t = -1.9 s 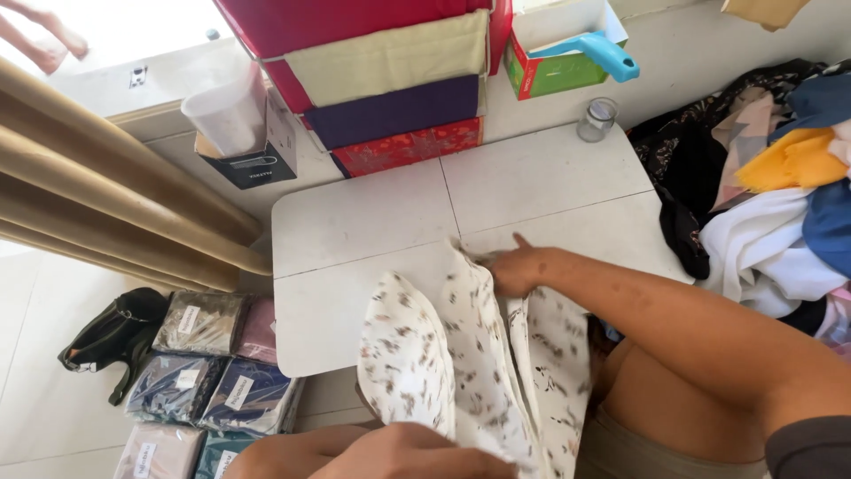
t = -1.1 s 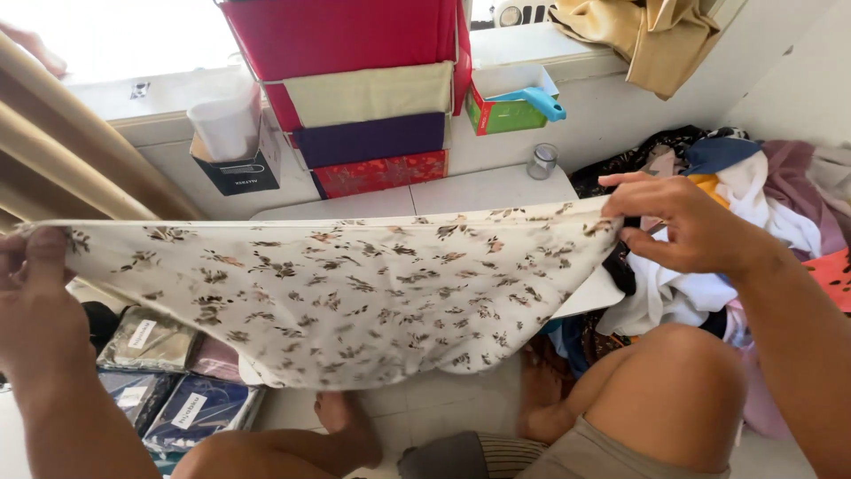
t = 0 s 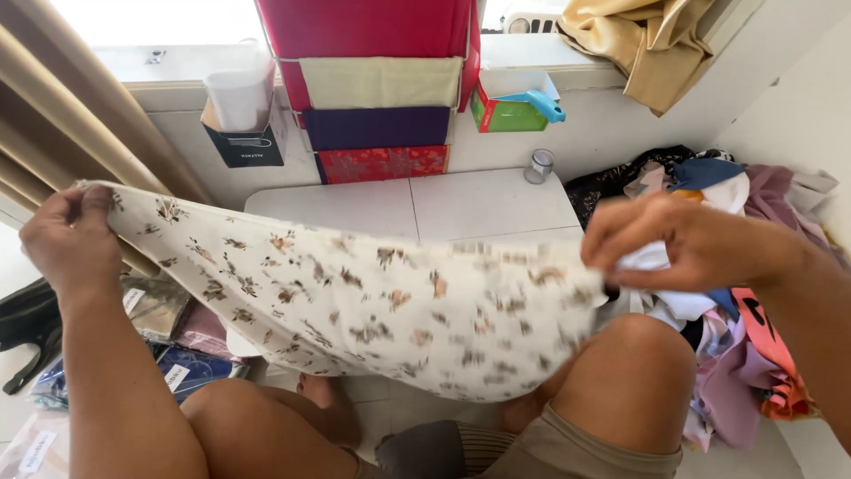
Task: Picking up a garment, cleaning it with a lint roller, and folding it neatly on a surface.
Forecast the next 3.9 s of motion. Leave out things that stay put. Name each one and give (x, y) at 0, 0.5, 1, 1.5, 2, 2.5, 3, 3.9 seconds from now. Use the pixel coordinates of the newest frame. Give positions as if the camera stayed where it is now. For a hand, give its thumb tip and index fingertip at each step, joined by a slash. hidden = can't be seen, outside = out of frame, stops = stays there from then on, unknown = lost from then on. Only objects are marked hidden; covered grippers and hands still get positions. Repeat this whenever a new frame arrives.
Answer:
white floral cloth: (386, 306) (374, 282) (388, 269) (438, 273) (421, 249) (408, 244) stops
left hand: (104, 186)/(104, 189) (124, 186)/(125, 189) (128, 180)/(130, 188) (181, 230)/(172, 246) (286, 188)/(281, 192) (334, 231)/(321, 212) (364, 244)/(343, 217) (355, 244)/(339, 211)
right hand: (609, 290)/(600, 293) (616, 241)/(603, 226) (617, 224)/(650, 216) (674, 222)/(682, 214) (547, 186)/(550, 184) (481, 226)/(487, 198) (466, 235)/(473, 199) (460, 223)/(465, 189)

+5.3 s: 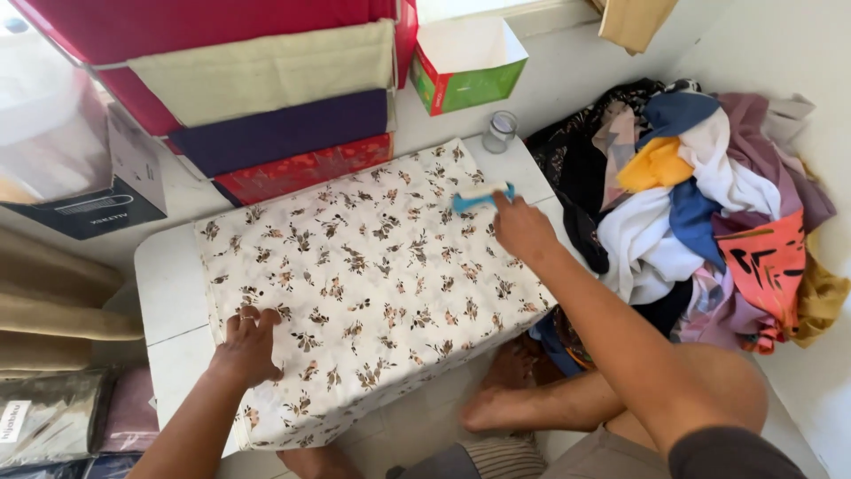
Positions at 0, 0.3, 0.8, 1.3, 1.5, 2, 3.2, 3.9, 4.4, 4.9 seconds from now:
blue-handled lint roller: (489, 200) (464, 155) (526, 269) (519, 288) (448, 311) (256, 393) (406, 276) (325, 305) (518, 231) (486, 240)
left hand: (278, 377)/(275, 324) (280, 377)/(276, 326) (279, 381)/(274, 326) (245, 387)/(255, 329) (226, 357)/(245, 322) (225, 360)/(241, 323) (225, 359)/(228, 319) (239, 377)/(236, 332) (246, 376)/(240, 330) (249, 369)/(245, 316)
right hand: (500, 218)/(496, 199) (478, 167)/(475, 149) (545, 287)/(537, 263) (549, 290)/(519, 276) (478, 307)/(448, 295) (290, 380)/(257, 379) (435, 273)/(410, 263) (355, 301)/(326, 289) (545, 223)/(520, 214) (501, 258)/(500, 237)

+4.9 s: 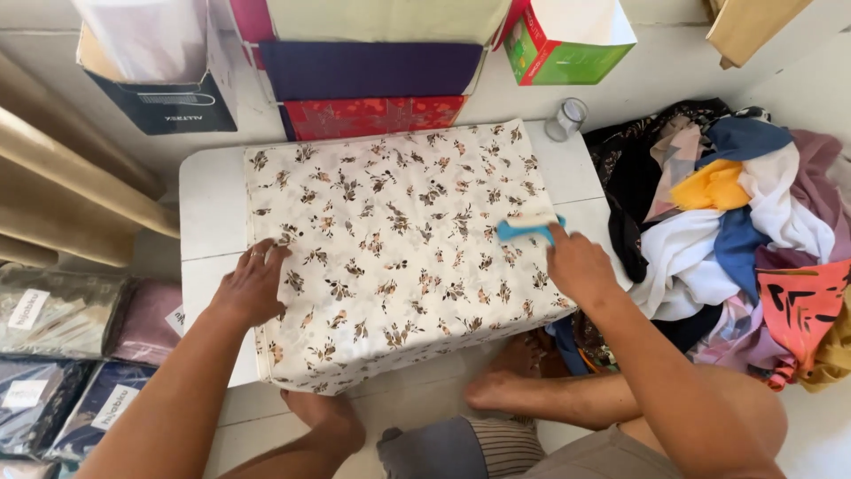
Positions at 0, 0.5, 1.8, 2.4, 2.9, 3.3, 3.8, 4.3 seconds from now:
blue-handled lint roller: (536, 229) (508, 134) (471, 148) (501, 262) (448, 274) (400, 142) (428, 239) (402, 318)
right hand: (549, 249)/(550, 229) (518, 153)/(522, 133) (478, 172)/(482, 152) (510, 298)/(513, 268) (457, 307)/(460, 276) (408, 167)/(411, 145) (435, 277)/(441, 249) (410, 349)/(414, 314)

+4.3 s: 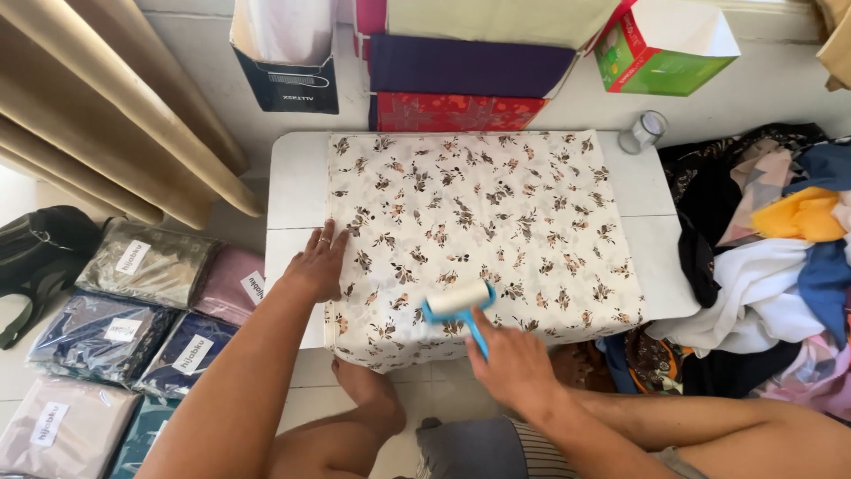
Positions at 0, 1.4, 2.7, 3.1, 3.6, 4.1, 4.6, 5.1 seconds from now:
blue-handled lint roller: (461, 309) (432, 322) (415, 328) (362, 225) (346, 164) (372, 331) (423, 304) (629, 272)
left hand: (334, 298)/(344, 230) (334, 287)/(334, 229) (314, 268)/(322, 228) (304, 264)/(306, 240) (302, 256)/(305, 240) (310, 262)/(337, 235) (333, 307)/(343, 250) (329, 308)/(339, 251)
right hand: (468, 339)/(472, 307) (440, 353)/(445, 316) (415, 361)/(424, 323) (357, 266)/(372, 241) (339, 200)/(355, 174) (370, 369)/(379, 325) (455, 312)/(426, 298) (670, 269)/(630, 257)

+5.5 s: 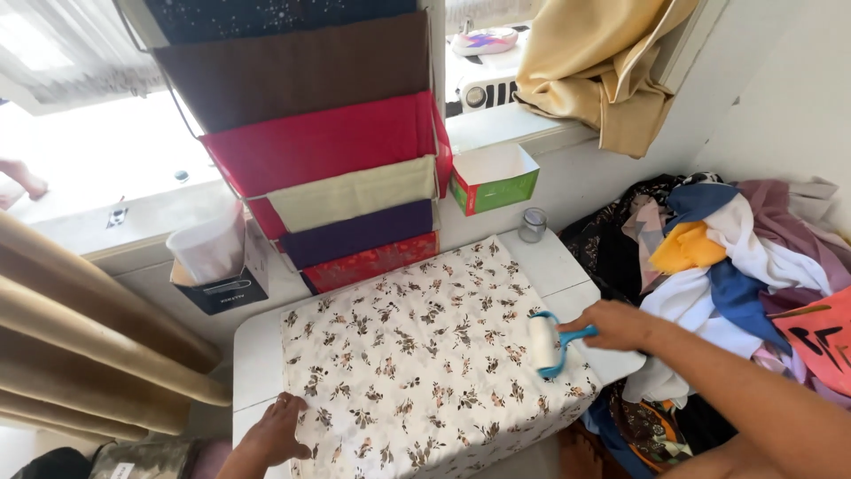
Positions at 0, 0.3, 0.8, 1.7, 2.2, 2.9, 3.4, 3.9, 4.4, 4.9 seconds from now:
blue-handled lint roller: (553, 342) (554, 349) (486, 247) (541, 376) (463, 254) (504, 354) (454, 328) (423, 273) (470, 392) (398, 299)
left hand: (309, 456)/(307, 411) (310, 453)/(309, 413) (315, 447)/(309, 412) (315, 438)/(308, 408) (320, 439)/(311, 408) (317, 440)/(308, 408) stops
right hand: (586, 339)/(554, 330) (570, 365)/(564, 350) (494, 261)/(493, 245) (565, 388)/(558, 372) (472, 270)/(472, 256) (516, 388)/(516, 364) (466, 354)/(462, 338) (432, 297)/(431, 278) (480, 422)/(477, 395) (403, 321)/(404, 304)

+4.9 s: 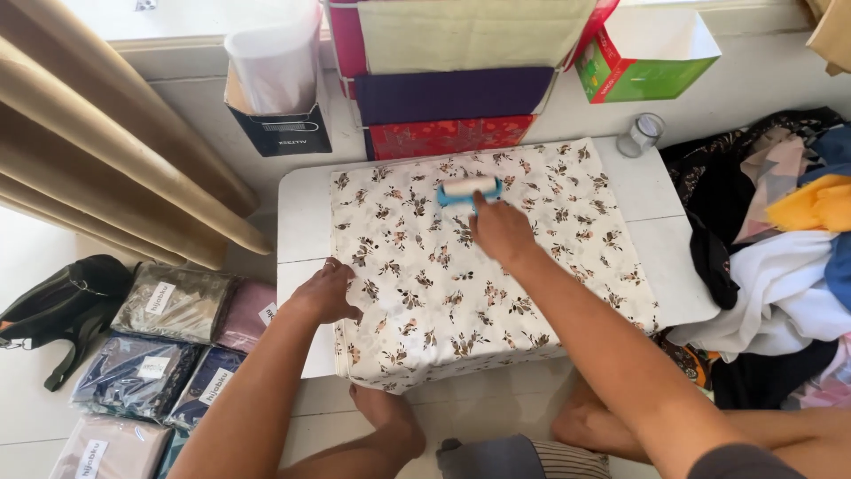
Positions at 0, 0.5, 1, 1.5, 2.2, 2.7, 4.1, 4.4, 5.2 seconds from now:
white floral cloth: (481, 263) (481, 263) (481, 263) (481, 263) (477, 265) (480, 261) (486, 307) (490, 312) (483, 300)
blue-handled lint roller: (471, 193) (479, 229) (711, 83) (701, 66) stops
left hand: (357, 318)/(349, 279) (362, 310)/(351, 278) (363, 290)/(354, 259) (343, 234)/(333, 209) (355, 197)/(361, 176) (352, 195)/(351, 181) (352, 371)/(348, 353) (342, 281)/(362, 263) (351, 226)/(349, 216)
right hand: (473, 220)/(475, 200) (480, 273)/(484, 245) (725, 140)/(727, 86) (654, 70)/(699, 9) (580, 159)/(576, 145) (586, 164)/(581, 150) (648, 311)/(643, 303) (610, 249)/(598, 231) (591, 210)/(588, 201)

